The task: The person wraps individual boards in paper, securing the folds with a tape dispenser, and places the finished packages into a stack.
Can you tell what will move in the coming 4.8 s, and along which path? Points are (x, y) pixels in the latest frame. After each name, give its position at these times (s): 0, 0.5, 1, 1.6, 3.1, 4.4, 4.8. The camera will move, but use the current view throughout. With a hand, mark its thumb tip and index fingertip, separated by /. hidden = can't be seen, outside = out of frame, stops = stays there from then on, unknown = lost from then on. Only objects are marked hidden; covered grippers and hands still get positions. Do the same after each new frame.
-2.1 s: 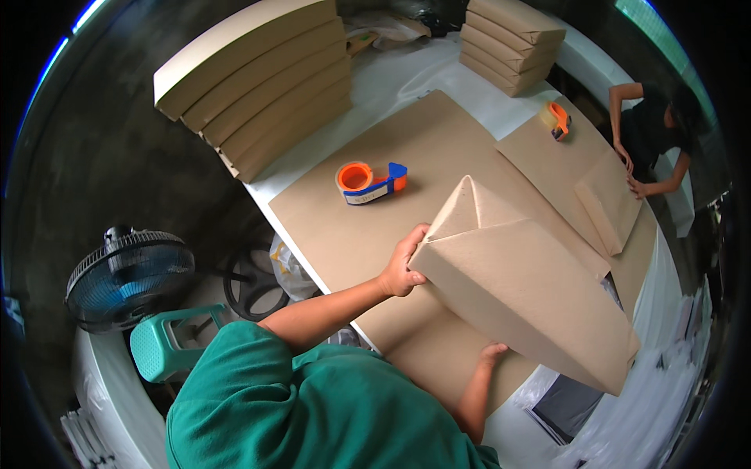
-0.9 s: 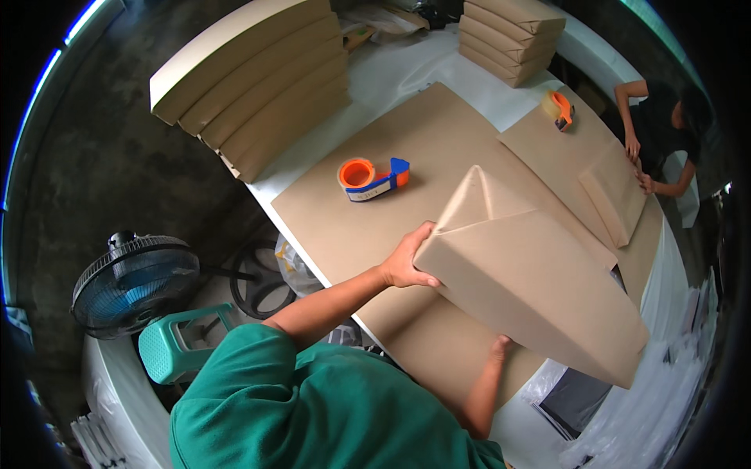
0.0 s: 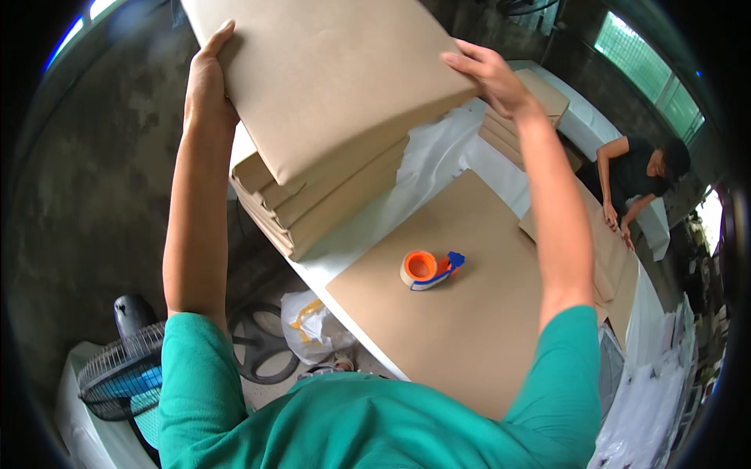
brown paper-wrapped package: (334, 76) (314, 86) (430, 114) stops
orange and blue tape dispenser: (429, 270) (429, 270) (429, 270) (384, 212) (392, 211) stops
bundle of plastic-sleeved black boards: (609, 369) (609, 369) (609, 369) (609, 369) (602, 407) (532, 325) (549, 347)
left hand: (237, 21)/(246, 36) (238, 70)/(250, 76) (428, 291)/(439, 254) (384, 223)/(382, 205) (578, 386)/(562, 393) (488, 340)/(484, 289) (464, 303)/(478, 260)
right hand: (445, 55)/(433, 51) (395, 53)/(395, 54) (491, 283)/(514, 281) (521, 409)/(535, 417) (607, 442)/(593, 438) (561, 380)/(575, 355) (596, 408)/(641, 348)

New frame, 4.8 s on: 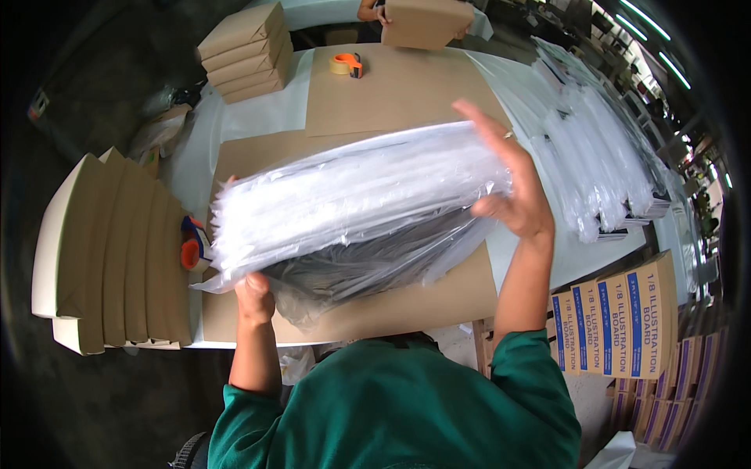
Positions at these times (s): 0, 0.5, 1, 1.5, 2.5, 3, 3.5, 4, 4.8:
bundle of plastic-sleeved black boards: (358, 217) (333, 238) (388, 208) (348, 234) (345, 185) (346, 225) (388, 223) (392, 213) (386, 211)
left hand: (231, 276)/(237, 221) (268, 397)/(103, 187) (242, 255)/(189, 198) (297, 237)/(274, 221) (298, 257)/(293, 254) (310, 251)/(316, 273) (353, 247)/(346, 273) (361, 237)/(360, 261) (349, 237)/(348, 257)
right hand: (468, 225)/(467, 109) (418, 245)/(418, 137) (485, 222)/(480, 116) (427, 251)/(429, 202) (402, 231)/(403, 226) (391, 232)/(394, 245) (435, 236)/(437, 253) (440, 221)/(436, 234) (433, 222)/(433, 242)

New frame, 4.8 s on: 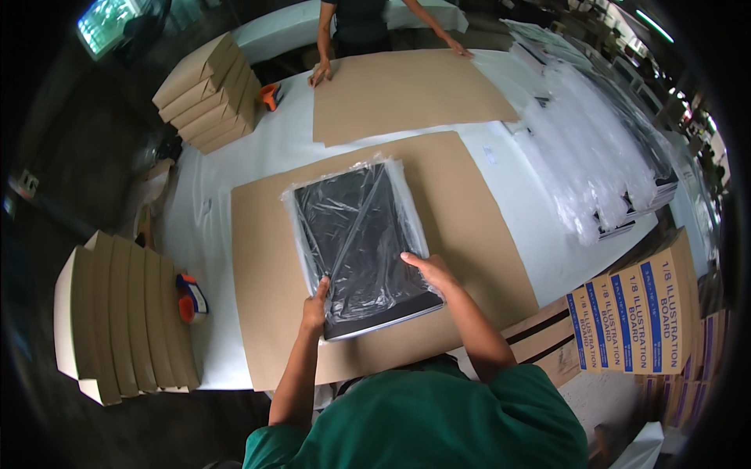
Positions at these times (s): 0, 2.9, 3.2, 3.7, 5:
brown wrapping paper sheet: (272, 270) (281, 305) (273, 299) stops
left hand: (323, 279)/(331, 294) (254, 353)/(239, 346) (235, 342)/(229, 335) (244, 342)/(234, 334) (271, 345)/(274, 336)
right hand: (404, 254)/(411, 272) (516, 308)/(514, 305) (543, 302)/(543, 296) (528, 310)/(538, 299) (290, 387)/(287, 368)

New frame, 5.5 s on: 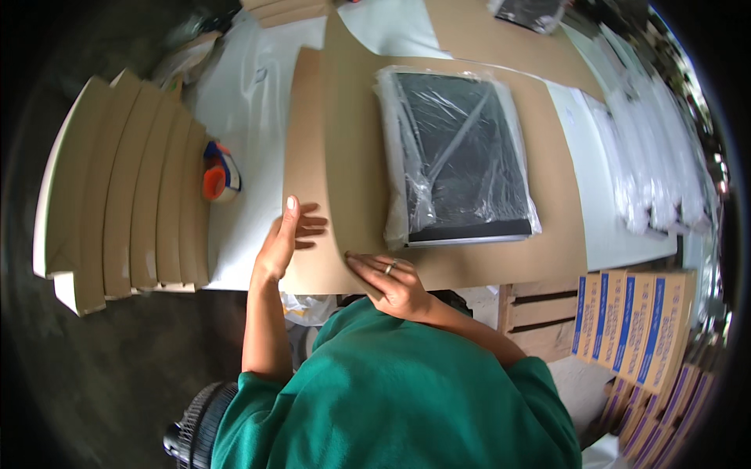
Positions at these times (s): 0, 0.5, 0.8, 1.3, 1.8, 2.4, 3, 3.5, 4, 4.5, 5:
brown wrapping paper sheet: (364, 158) (363, 170) (364, 170) (373, 187) (534, 163) (508, 162) (469, 147) (463, 150) (454, 140) (457, 151) (458, 155)
left hand: (297, 200)/(315, 209) (290, 208)/(304, 206) (292, 193)/(309, 188) (264, 222)/(276, 227) (280, 163)/(280, 171) (440, 162)/(423, 125) (487, 178)/(474, 176) (417, 104)/(399, 85) (391, 101)/(382, 93) (450, 127)/(439, 106) (450, 130)/(450, 109)
right hand: (367, 281)/(354, 260) (444, 275)/(468, 264) (452, 284)/(433, 285) (577, 281)/(560, 248) (571, 159)/(560, 161) (507, 125)/(499, 123) (518, 121)/(497, 121) (509, 127)/(497, 126) (492, 129)/(475, 130) (498, 126)/(481, 125) (458, 138)/(452, 149)

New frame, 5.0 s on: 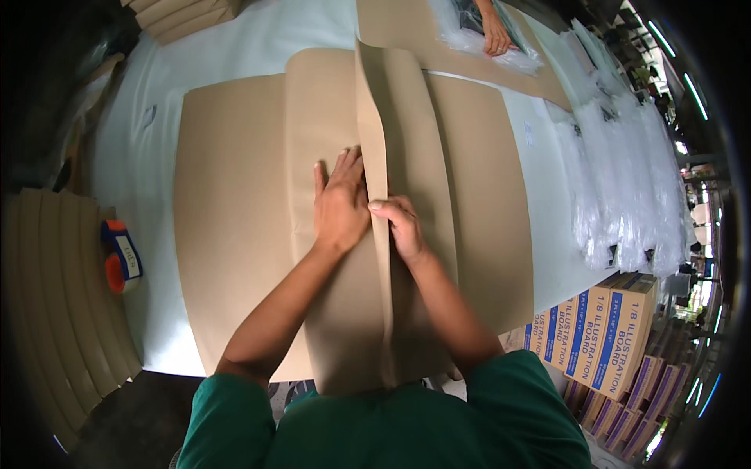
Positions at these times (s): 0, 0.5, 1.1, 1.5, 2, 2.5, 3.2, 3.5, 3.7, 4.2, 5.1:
orange and blue tape dispenser: (120, 256) (120, 256) (120, 256) (120, 256) (120, 256) (186, 152) (301, 210) (314, 363) (314, 339) (203, 249) (182, 241)
brown wrapping paper sheet: (373, 223) (366, 214) (371, 219) (367, 221) (368, 220) (367, 223) (357, 239) (359, 233) (360, 227) (361, 230) (374, 254)
left hand: (365, 185)/(367, 152) (306, 217)/(294, 198) (338, 153)/(330, 121) (341, 158)/(335, 133) (251, 319)/(246, 304) (194, 140)/(170, 113) (328, 182)/(294, 182) (336, 345)/(300, 323) (342, 333)/(305, 327) (215, 266)/(187, 224) (326, 370)/(302, 332)
right hand: (372, 204)/(365, 216) (348, 216)/(359, 222) (353, 178)/(347, 179) (357, 183)/(347, 182) (352, 202)/(343, 167) (342, 211)/(348, 130) (336, 224)/(336, 131) (337, 222)/(336, 129) (336, 218)/(323, 135) (297, 196)/(307, 136) (452, 334)/(450, 312)

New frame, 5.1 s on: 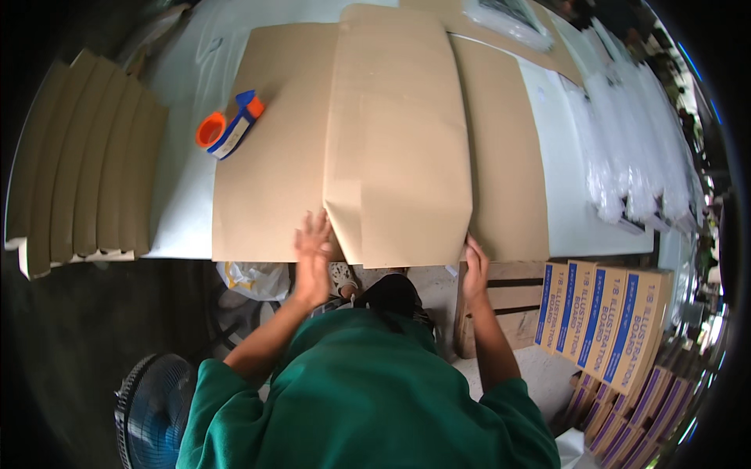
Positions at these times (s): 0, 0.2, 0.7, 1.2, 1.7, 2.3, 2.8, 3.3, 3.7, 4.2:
brown wrapping paper sheet: (397, 147) (400, 144) (396, 146) (400, 137) (408, 125) (404, 120) (410, 122) (422, 133) (417, 127) (415, 128)
left hand: (337, 249)/(320, 214) (330, 225)/(308, 157) (337, 216)/(304, 195) (358, 198)/(357, 213) (396, 210)/(399, 160) (408, 209)/(440, 184) unknown
right hand: (467, 250)/(466, 229) (462, 212)/(473, 170) (442, 222)/(476, 200) (454, 203)/(444, 209) (436, 201)/(472, 164) (442, 214)/(478, 178) (405, 247)/(387, 271) (442, 216)/(424, 242) (445, 199)/(432, 219) (402, 208)/(458, 207)

